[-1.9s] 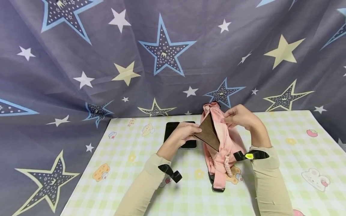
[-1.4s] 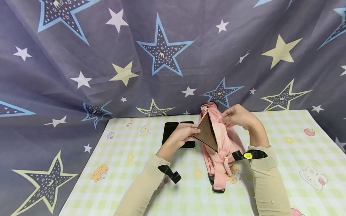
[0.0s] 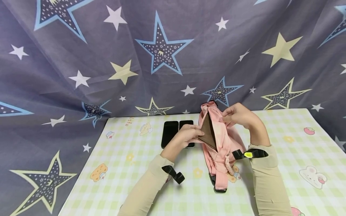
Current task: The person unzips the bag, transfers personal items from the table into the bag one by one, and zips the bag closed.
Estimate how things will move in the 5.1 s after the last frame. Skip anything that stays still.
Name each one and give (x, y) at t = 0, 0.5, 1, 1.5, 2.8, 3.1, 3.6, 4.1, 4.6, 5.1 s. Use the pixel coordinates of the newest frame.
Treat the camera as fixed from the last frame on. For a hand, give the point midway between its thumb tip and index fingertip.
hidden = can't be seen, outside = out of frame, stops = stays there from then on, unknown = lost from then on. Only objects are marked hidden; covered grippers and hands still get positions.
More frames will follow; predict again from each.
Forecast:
left hand: (199, 131) (202, 132) (205, 136) (207, 135) (211, 137) (211, 137) (207, 131) (206, 136) (206, 136) (200, 142)

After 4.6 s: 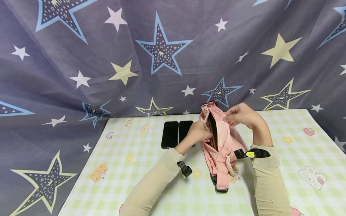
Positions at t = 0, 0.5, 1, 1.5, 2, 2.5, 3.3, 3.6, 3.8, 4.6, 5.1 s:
pink waist bag: (223, 142) (222, 142) (222, 141) (220, 141) (221, 140) (220, 139) (223, 137) (231, 130) (230, 126) (222, 127) (222, 128)
brown leather wallet: (214, 132) (220, 117) stops
left hand: (205, 136) (200, 142) (207, 151) (212, 154) (210, 160) (207, 162) (205, 162) (197, 143) (191, 129) (185, 118) (185, 118)
right hand: (218, 118) (217, 118) (215, 119) (209, 122) (211, 113) (200, 109) (215, 107) (237, 102) (246, 103) (248, 116) (246, 110)

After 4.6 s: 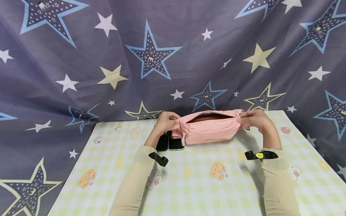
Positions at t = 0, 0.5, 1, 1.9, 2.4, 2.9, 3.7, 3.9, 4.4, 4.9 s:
pink waist bag: (210, 128) (209, 129) (210, 129) (205, 128) (206, 128) (205, 128) (216, 132) (214, 129) (212, 130) (211, 130)
left hand: (174, 120) (175, 120) (175, 117) (232, 111) (235, 117) (234, 117) (223, 115) (221, 115) (215, 116) (214, 116)

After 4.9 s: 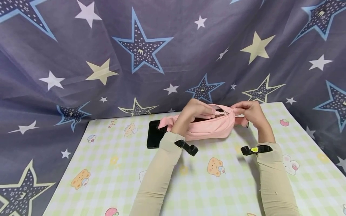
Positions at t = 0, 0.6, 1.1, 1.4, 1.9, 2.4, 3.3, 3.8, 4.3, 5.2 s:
left hand: (210, 111) (205, 108) (197, 109) (193, 109) (187, 110) (181, 111) (174, 109) (173, 106) (170, 106) (166, 109)

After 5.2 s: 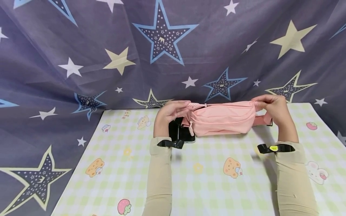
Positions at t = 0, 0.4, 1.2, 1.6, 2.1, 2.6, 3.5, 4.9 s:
left hand: (183, 103) (178, 103) (169, 105) (167, 107) (172, 109) (179, 114) (188, 110) (188, 107)

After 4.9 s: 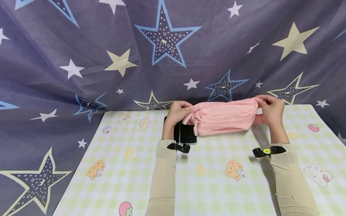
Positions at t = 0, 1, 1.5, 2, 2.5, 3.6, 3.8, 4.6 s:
right hand: (249, 98) (242, 91) (189, 120) (189, 122) (191, 121) (200, 124) (204, 125) (212, 122)

